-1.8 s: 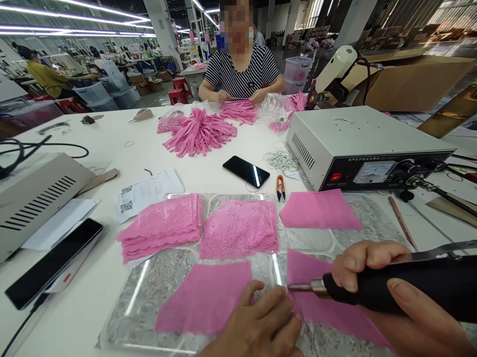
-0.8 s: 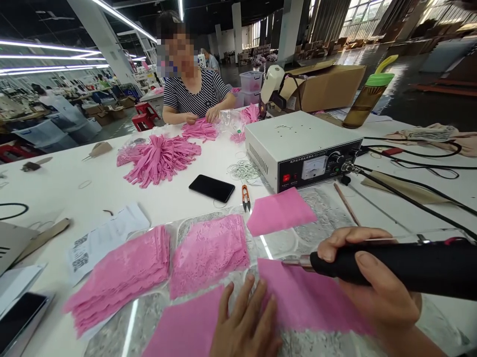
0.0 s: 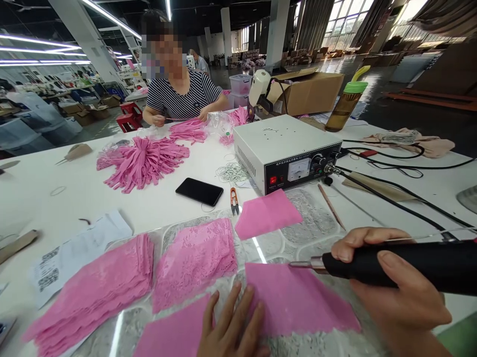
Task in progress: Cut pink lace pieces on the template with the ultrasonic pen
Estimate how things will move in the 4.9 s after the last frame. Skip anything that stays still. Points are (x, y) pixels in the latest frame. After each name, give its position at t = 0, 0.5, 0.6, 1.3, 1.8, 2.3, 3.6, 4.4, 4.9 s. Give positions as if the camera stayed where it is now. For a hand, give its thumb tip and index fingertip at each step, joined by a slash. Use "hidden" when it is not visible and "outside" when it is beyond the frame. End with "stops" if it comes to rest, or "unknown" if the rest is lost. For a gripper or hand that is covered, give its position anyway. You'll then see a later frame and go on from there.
black ultrasonic pen: (399, 265) (406, 265) (420, 269) (411, 274) (423, 270) (433, 272) (464, 287) outside outside
pink lace piece with lining: (297, 299) (296, 298) (298, 299) (299, 297) (298, 296) (299, 295) (296, 293) stops
left hand: (265, 338)/(261, 307) (267, 353)/(265, 321) (274, 356)/(275, 328) outside/(321, 336) outside/(320, 335) outside/(321, 335) (334, 355)/(333, 347) (327, 356)/(330, 347) outside/(334, 350)
right hand: (374, 248)/(371, 244) (392, 251)/(387, 244) (407, 254)/(402, 246) (380, 258)/(377, 251) (380, 251)/(379, 249) (405, 256)/(405, 250) (448, 268)/(435, 263) (454, 273)/(442, 266) outside/(462, 277)

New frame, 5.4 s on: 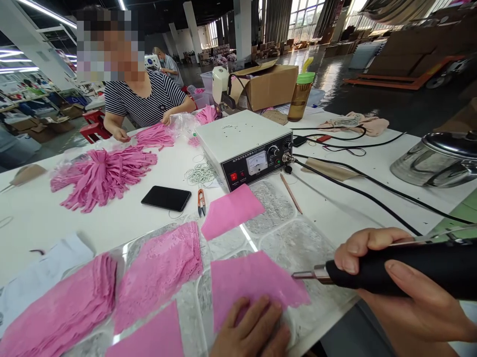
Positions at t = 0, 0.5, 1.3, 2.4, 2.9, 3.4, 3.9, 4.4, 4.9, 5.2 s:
black ultrasonic pen: (399, 272) (389, 267) (412, 282) hidden (317, 249) (317, 249) hidden hidden hidden hidden
pink lace piece with lining: (253, 283) (255, 283) (254, 283) (251, 283) (248, 302) outside outside outside outside (10, 313)
pink lace piece with lining: (151, 337) (151, 337) (151, 337) (151, 337) (151, 337) (151, 337) (151, 337) (163, 330) (175, 324) (82, 274)
left hand: (282, 340)/(287, 329) (282, 341)/(288, 329) (281, 339)/(286, 328) (323, 319)/(297, 312) (244, 287)/(244, 292) outside outside outside outside outside
right hand: (387, 255)/(376, 250) (371, 257)/(361, 246) (410, 271)/(399, 266) unknown

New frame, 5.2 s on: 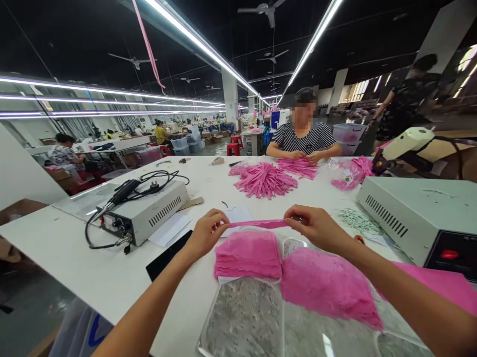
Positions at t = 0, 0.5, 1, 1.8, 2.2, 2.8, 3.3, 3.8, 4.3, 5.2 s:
pink lace piece with lining: (255, 223) (249, 244) stops
sheer pink lace piece: hidden (318, 273) (323, 278) (326, 282) (325, 293) outside stops
sheer pink lace piece: hidden hidden hidden hidden hidden (328, 279) (328, 279) (329, 280) (329, 280) (319, 275)
left hand: (229, 227)/(229, 232) (287, 308)/(288, 300) (292, 293)/(291, 295) (287, 300)/(288, 311) (283, 303)/(286, 313) (257, 334)/(258, 348) (268, 319)/(272, 321) (275, 310)/(284, 305) (278, 302)/(283, 299) (291, 297)/(287, 300)
right hand: (281, 224)/(285, 230) (348, 294)/(344, 286) (359, 301)/(344, 293) (370, 329)/(357, 330) (371, 333)/(364, 343) unknown

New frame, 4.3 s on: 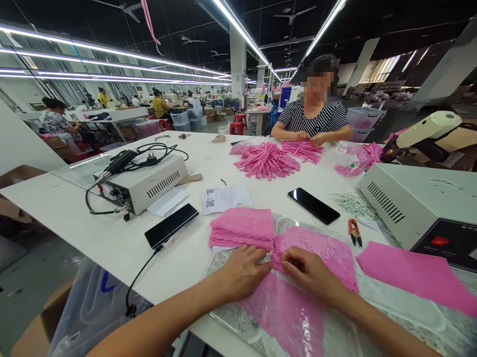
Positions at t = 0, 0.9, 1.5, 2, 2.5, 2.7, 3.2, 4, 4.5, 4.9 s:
sheer pink lace piece: (317, 254) (308, 249) (333, 248) (427, 270) (446, 311) (465, 350) (455, 337) outside outside outside
plain pink lining piece: hidden hidden hidden hidden hidden hidden hidden (419, 264) (419, 264) (407, 258)
left hand: (266, 270)/(271, 267) (279, 266)/(274, 268) (298, 259)/(295, 258) (366, 307)/(334, 270) (338, 280)/(347, 279) (339, 301)/(346, 305) (380, 302)/(374, 300) outside (374, 287)/(379, 288) (373, 266)/(369, 255)
right hand: (282, 261)/(287, 270) (313, 235)/(315, 248) (374, 230)/(365, 243) (474, 267)/(437, 268) outside outside outside outside outside/(469, 330) (397, 271)/(398, 268)

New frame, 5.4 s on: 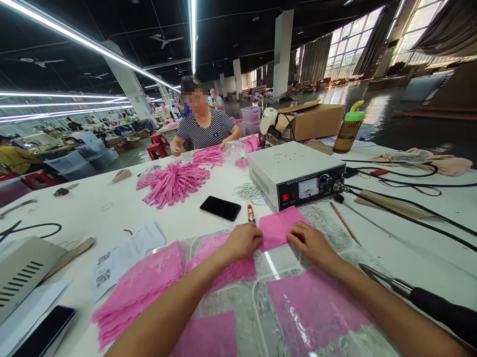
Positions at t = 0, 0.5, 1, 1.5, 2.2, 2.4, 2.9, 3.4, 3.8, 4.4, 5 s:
plain pink lining piece: (280, 226) (285, 220) (284, 219) (286, 223) (282, 227) (292, 280) (313, 300) (315, 303) (319, 298) (321, 277) (311, 272)
left hand: (267, 241)/(265, 233) (283, 240)/(279, 236) (281, 236)/(277, 226) (280, 229)/(277, 220) (282, 236)/(279, 225) (279, 270)/(274, 252) (285, 287)/(291, 263) (284, 282)/(291, 267) (327, 345)/(305, 316) (310, 301)/(305, 297) (266, 276)/(278, 271)
right hand: (282, 234)/(284, 232) (282, 231)/(283, 228) (281, 231)/(282, 227) (284, 227)/(285, 228) (276, 229)/(287, 243) (284, 243)/(291, 260) (336, 291)/(341, 311) (339, 297)/(340, 310) (331, 290)/(334, 305) (321, 269)/(327, 292) (323, 254)/(319, 265)

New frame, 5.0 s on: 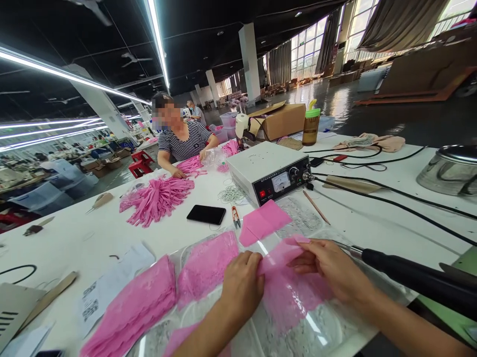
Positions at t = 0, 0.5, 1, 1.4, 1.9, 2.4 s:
plain pink lining piece: (285, 258) (290, 277) (295, 286) (305, 286) (296, 291) (296, 291)
left hand: (253, 272)/(263, 265) (259, 277)/(270, 274) (263, 301)/(275, 294) (263, 303)/(281, 291) (251, 250)/(255, 250) (259, 232)/(257, 225)
right hand: (292, 239)/(292, 251) (309, 256)/(302, 249) (320, 270)/(310, 262) (337, 275)/(322, 259) (298, 254)/(293, 257) (269, 238)/(272, 239)

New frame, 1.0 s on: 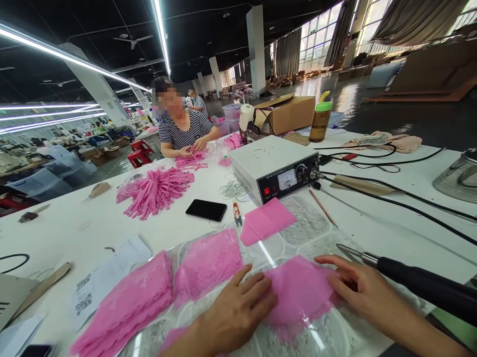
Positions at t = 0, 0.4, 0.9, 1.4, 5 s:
plain pink lining piece: (298, 290) (309, 289) (298, 295) stops
plain pink lining piece: (267, 221) (267, 221) (267, 221) (268, 218) outside
left hand: (264, 306)/(277, 298) (263, 305)/(282, 294) (252, 249)/(257, 249) (261, 230)/(258, 222) outside
right hand: (325, 274)/(314, 264) (345, 281)/(328, 263) (303, 256)/(297, 259) (271, 237)/(274, 238) outside

